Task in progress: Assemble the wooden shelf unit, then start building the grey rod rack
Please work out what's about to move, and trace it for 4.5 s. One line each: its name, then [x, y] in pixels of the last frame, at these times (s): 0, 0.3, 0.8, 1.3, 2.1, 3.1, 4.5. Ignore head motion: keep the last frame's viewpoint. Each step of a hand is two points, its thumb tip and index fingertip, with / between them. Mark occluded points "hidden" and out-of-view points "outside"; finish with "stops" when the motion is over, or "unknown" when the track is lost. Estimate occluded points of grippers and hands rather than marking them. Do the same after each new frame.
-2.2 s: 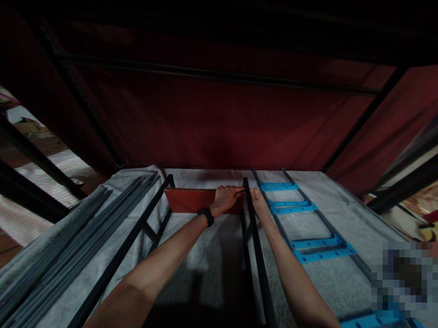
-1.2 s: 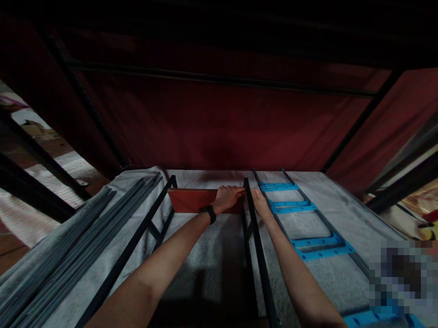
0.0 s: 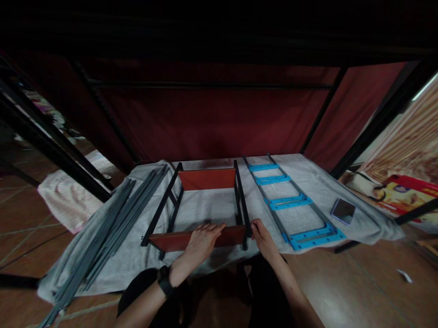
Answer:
wooden shelf unit with black metal frame: [204, 208] [204, 209] [204, 213] [191, 216] [188, 220] [191, 217] [204, 207]
left hand: [218, 233]/[227, 226] [217, 234]/[228, 226] [219, 242]/[226, 229] [119, 249]/[128, 246] [141, 240]/[146, 243] [156, 228]/[157, 227] [171, 196]/[176, 196]
right hand: [252, 226]/[250, 230] [251, 225]/[252, 232] [253, 225]/[254, 231] [211, 236]/[207, 232] [168, 242]/[165, 239] [169, 246]/[169, 237] [182, 177]/[176, 179]

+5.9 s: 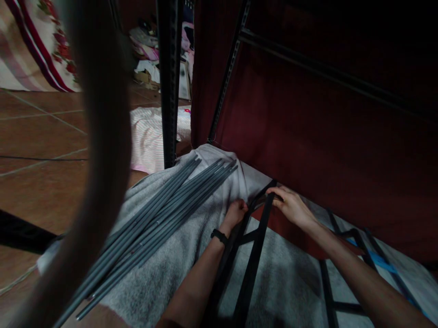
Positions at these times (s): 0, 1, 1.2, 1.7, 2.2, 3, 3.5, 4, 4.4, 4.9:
left hand: [246, 210]/[246, 212] [249, 209]/[247, 210] [248, 208]/[245, 211] [250, 208]/[247, 210] [248, 210]/[249, 210] [249, 209]/[247, 211] [246, 212]/[250, 211] [248, 211]/[246, 214] [243, 208]/[245, 209] [233, 213]/[235, 217]

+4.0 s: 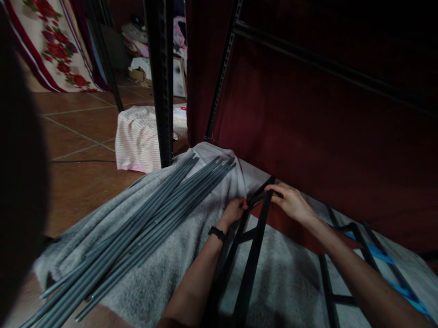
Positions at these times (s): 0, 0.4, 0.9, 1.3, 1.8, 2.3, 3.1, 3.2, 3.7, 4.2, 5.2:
left hand: [247, 208]/[245, 211] [242, 205]/[244, 206] [232, 210]/[234, 214] [243, 191]/[246, 189] [259, 187]/[258, 184] [259, 190]/[259, 187] [262, 192]/[265, 189] [262, 192]/[264, 189] [262, 193]/[268, 189] [263, 192]/[266, 191] [265, 191]/[263, 195]
right hand: [270, 195]/[263, 191] [269, 196]/[262, 191] [267, 198]/[260, 190] [268, 199]/[262, 185] [268, 199]/[262, 184] [267, 198]/[261, 185] [268, 198]/[267, 186] [268, 199]/[268, 194] [270, 200]/[271, 198] stops

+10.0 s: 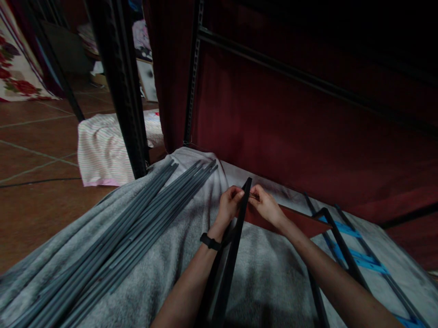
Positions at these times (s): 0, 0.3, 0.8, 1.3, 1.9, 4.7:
wooden shelf unit with black metal frame: [272, 264] [272, 263] [274, 272] [274, 272] [281, 282] [267, 272]
left hand: [245, 194]/[244, 196] [246, 194]/[244, 195] [247, 193]/[246, 192] [247, 193]/[238, 191] [220, 279]/[222, 266] [249, 184]/[249, 190]
right hand: [248, 198]/[251, 197] [248, 198]/[250, 197] [310, 234]/[303, 218] outside outside [338, 223]/[333, 229]

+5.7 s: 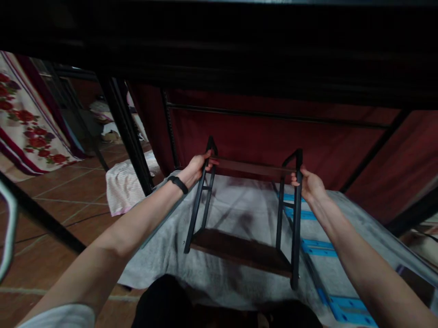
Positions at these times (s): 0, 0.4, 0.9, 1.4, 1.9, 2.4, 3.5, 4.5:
wooden shelf unit with black metal frame: [246, 211] [246, 201] [246, 210] [243, 211] [248, 215] stops
left hand: [211, 152]/[213, 158] [190, 164]/[205, 168] [191, 183]/[205, 182] [185, 185]/[197, 184] [195, 190]/[199, 189] [191, 191]/[192, 193] [202, 188]/[201, 184] [203, 189]/[202, 185]
right hand: [302, 167]/[299, 170] [317, 183]/[303, 182] [323, 206]/[306, 200] [315, 206]/[299, 199] [326, 210]/[318, 210] [321, 211]/[316, 208] [323, 207]/[313, 209] [320, 207]/[317, 208]

